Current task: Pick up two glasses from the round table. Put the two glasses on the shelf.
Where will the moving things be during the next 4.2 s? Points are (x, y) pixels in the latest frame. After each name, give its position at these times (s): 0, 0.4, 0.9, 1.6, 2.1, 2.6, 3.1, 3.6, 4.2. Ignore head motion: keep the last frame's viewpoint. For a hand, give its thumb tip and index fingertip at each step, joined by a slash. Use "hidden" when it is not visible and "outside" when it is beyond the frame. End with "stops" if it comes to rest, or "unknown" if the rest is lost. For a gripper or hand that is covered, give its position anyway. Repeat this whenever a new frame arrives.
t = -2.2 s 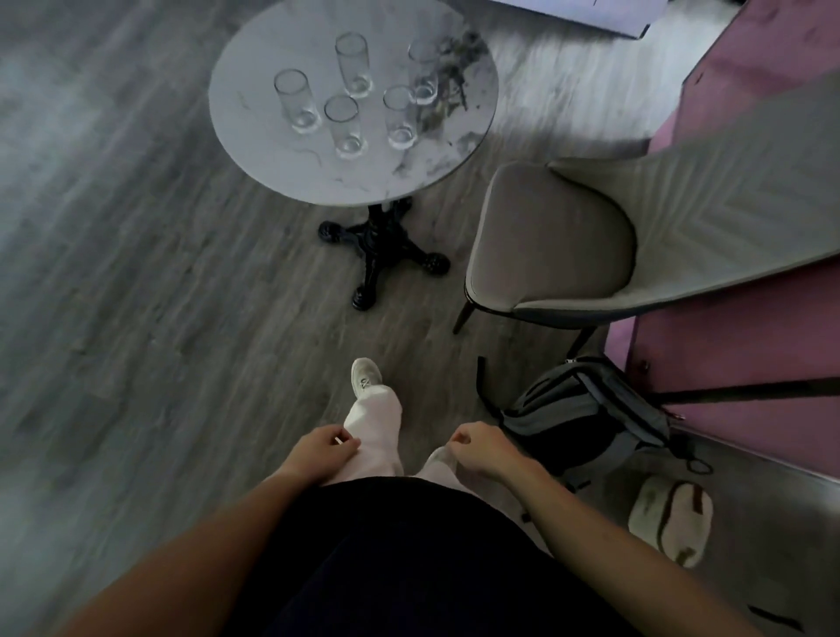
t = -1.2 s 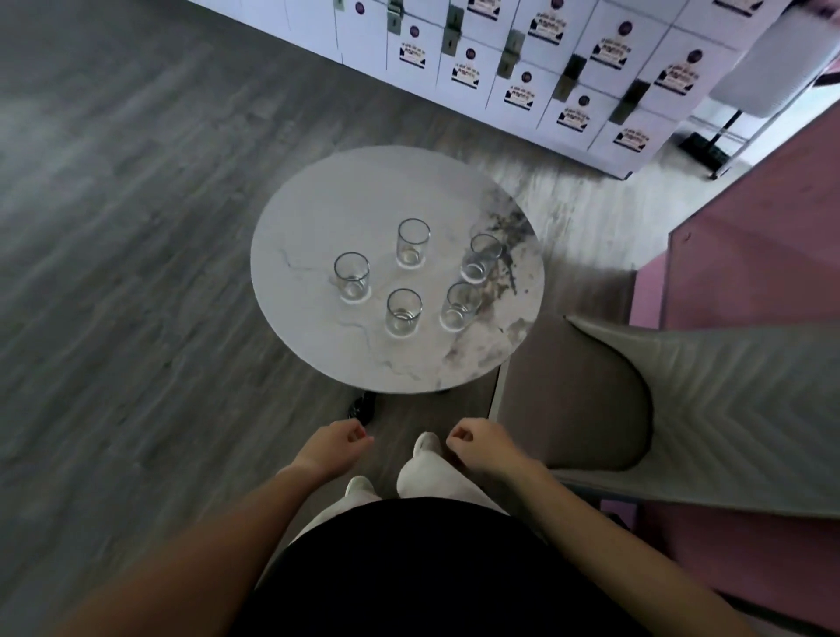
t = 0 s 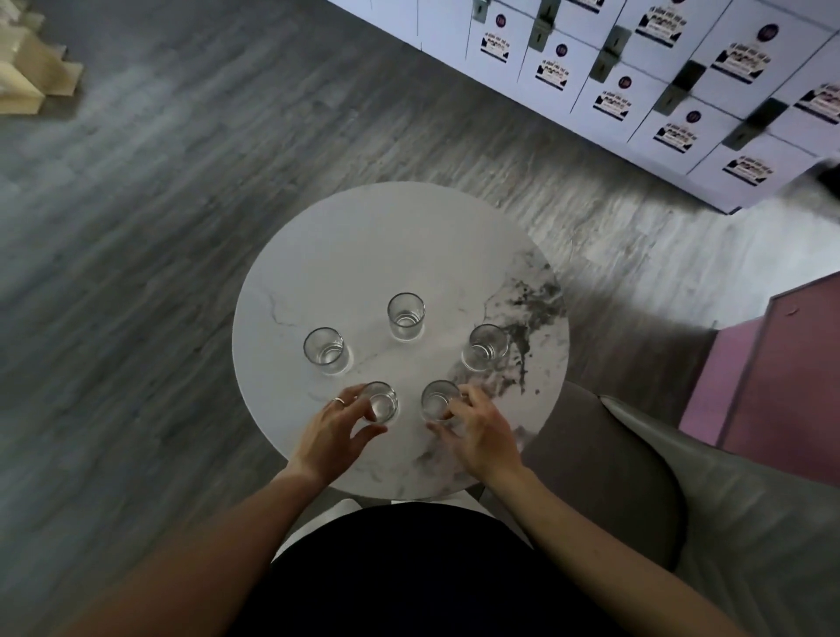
clear drinking glass: (379, 402) (350, 428) outside hidden hidden hidden hidden hidden hidden
clear drinking glass: (440, 402) (413, 415) (113, 410) hidden hidden hidden hidden hidden hidden
left hand: (381, 432)/(373, 416) (356, 454)/(343, 439) (7, 512)/outside unknown
right hand: (430, 424)/(446, 415) (408, 437)/(422, 428) (108, 425)/(142, 399) unknown

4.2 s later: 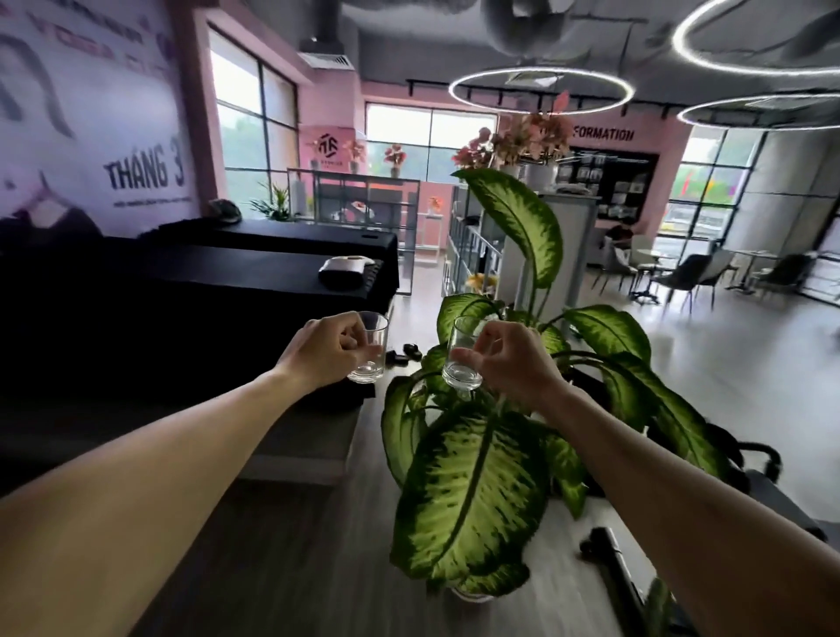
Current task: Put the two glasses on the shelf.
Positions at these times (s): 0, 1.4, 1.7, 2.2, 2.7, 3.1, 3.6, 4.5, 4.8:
clear drinking glass: (367, 347) (195, 249) (118, 249) outside outside outside outside outside outside
clear drinking glass: (466, 355) (256, 242) (185, 242) (68, 232) outside outside outside outside outside
left hand: (384, 350)/(364, 347) (203, 247)/(191, 250) (127, 248)/(114, 251) (5, 238)/outside outside outside outside outside outside
right hand: (451, 353)/(478, 358) (248, 246)/(261, 245) (178, 247)/(190, 247) (61, 236)/(77, 235) outside outside outside outside outside

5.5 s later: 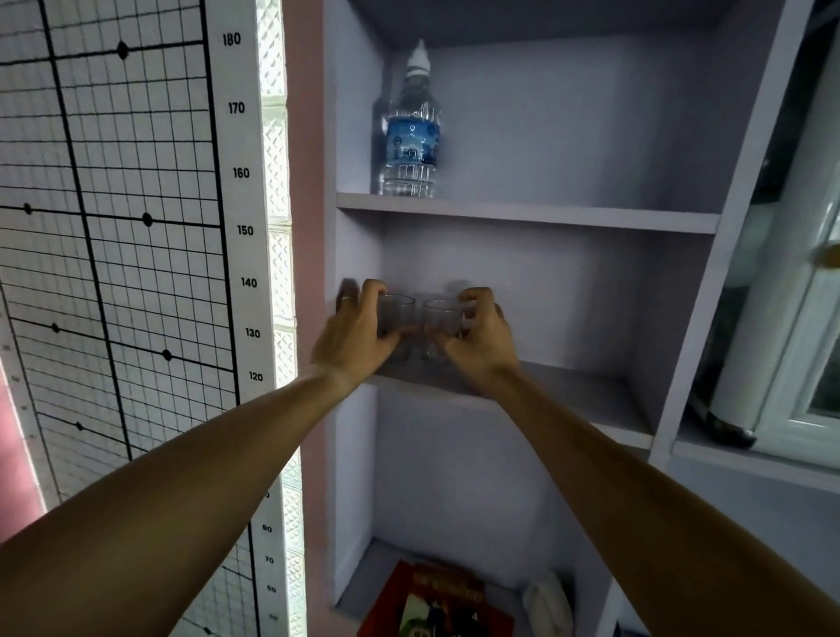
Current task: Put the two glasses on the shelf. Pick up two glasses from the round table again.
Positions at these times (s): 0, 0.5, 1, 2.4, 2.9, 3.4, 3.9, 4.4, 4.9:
left hand: (407, 331)/(384, 296) (387, 335)/(388, 327) (396, 336)/(387, 337) outside unknown
right hand: (430, 331)/(459, 303) (441, 331)/(438, 332) (441, 331)/(431, 327) outside unknown

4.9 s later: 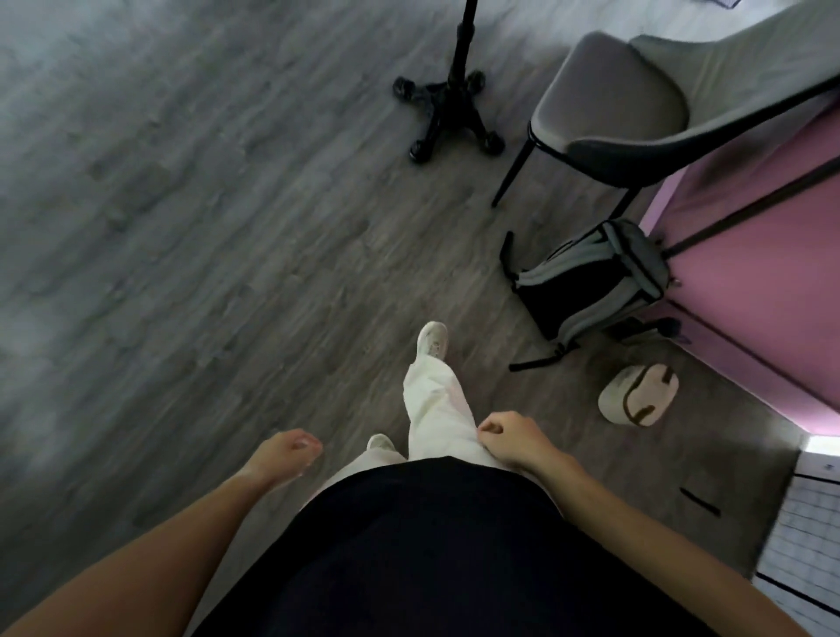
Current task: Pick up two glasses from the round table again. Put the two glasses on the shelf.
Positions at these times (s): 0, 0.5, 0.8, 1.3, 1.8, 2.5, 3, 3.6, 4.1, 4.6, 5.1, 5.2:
left hand: (315, 448)/(319, 452) (322, 277)/(323, 278) (334, 167)/(338, 177) (308, 65)/(308, 66) outside outside outside outside outside outside outside outside
right hand: (483, 434)/(476, 442) (489, 260)/(484, 271) (476, 179)/(474, 190) (437, 71)/(435, 83) outside outside outside outside outside outside outside outside

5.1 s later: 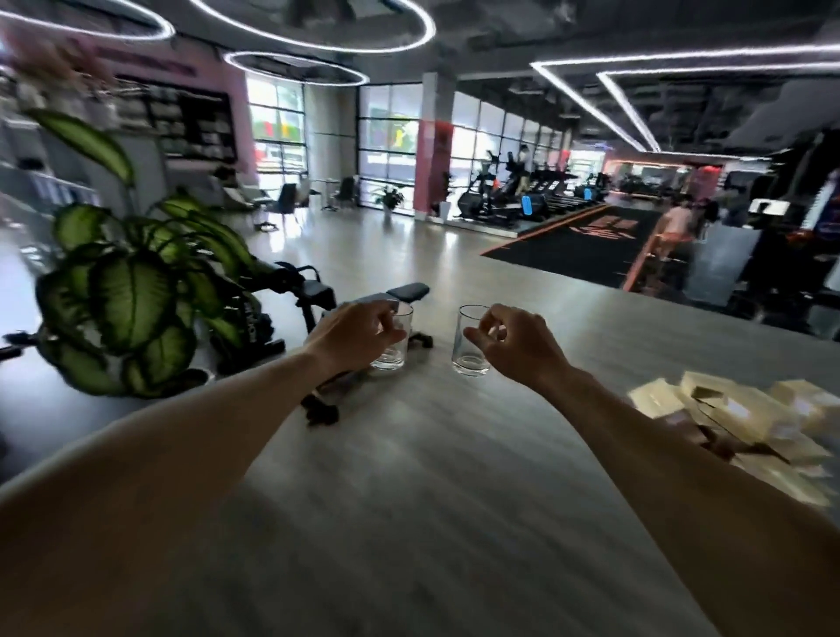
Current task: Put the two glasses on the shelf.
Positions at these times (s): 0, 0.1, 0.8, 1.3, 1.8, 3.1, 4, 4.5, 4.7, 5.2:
clear drinking glass: (391, 336) (359, 325) (84, 283) (9, 245) (4, 212) outside outside outside outside outside
clear drinking glass: (474, 340) (434, 329) (163, 272) (85, 236) (64, 205) outside outside outside outside outside
left hand: (404, 334)/(389, 335) (372, 326)/(356, 325) (106, 282)/(83, 285) (29, 244)/(8, 247) (18, 213)/(2, 214) outside outside outside outside outside
right hand: (466, 331)/(480, 338) (428, 318)/(443, 325) (156, 270)/(172, 272) (77, 235)/(91, 235) (56, 205)/(67, 205) outside outside outside outside outside

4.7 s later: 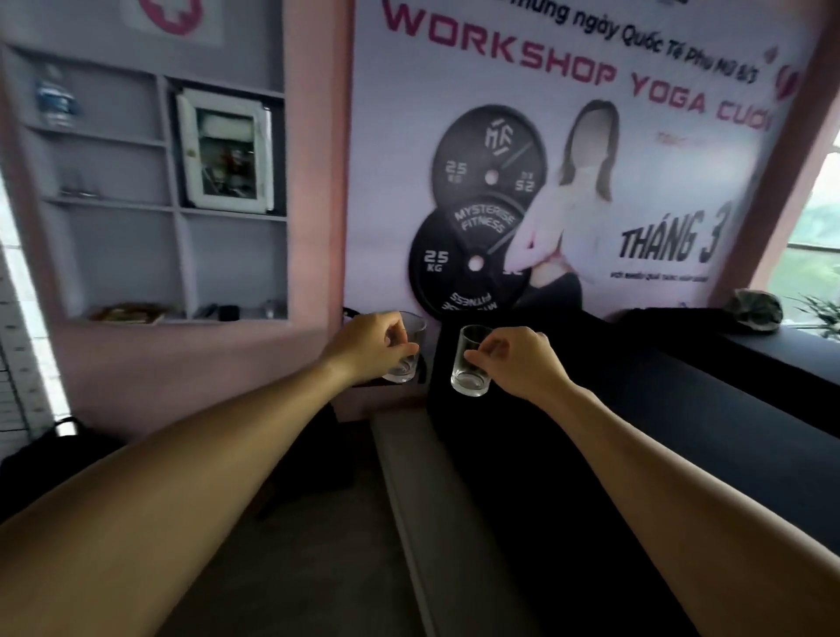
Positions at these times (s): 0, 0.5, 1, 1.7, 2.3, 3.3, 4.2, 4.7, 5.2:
clear drinking glass: (403, 348) (306, 302) (258, 266) (149, 242) (85, 218) (71, 184) (65, 180) stops
clear drinking glass: (474, 360) (360, 305) (304, 267) (201, 244) (139, 223) (111, 187) (90, 183) (83, 183) (82, 181)
left hand: (417, 348)/(401, 348) (315, 304)/(302, 304) (267, 266)/(257, 266) (160, 243)/(149, 243) (95, 218)/(85, 218) (78, 183)/(70, 183) (74, 178)/(55, 167) (65, 178)/(48, 167) (64, 187)/(52, 178)
right hand: (464, 355)/(480, 361) (353, 304)/(363, 305) (299, 264)/(306, 267) (194, 242)/(204, 243) (132, 221)/(140, 223) (107, 185)/(113, 188) (85, 180)/(95, 172) (80, 183)/(89, 173) (85, 186)/(93, 185)

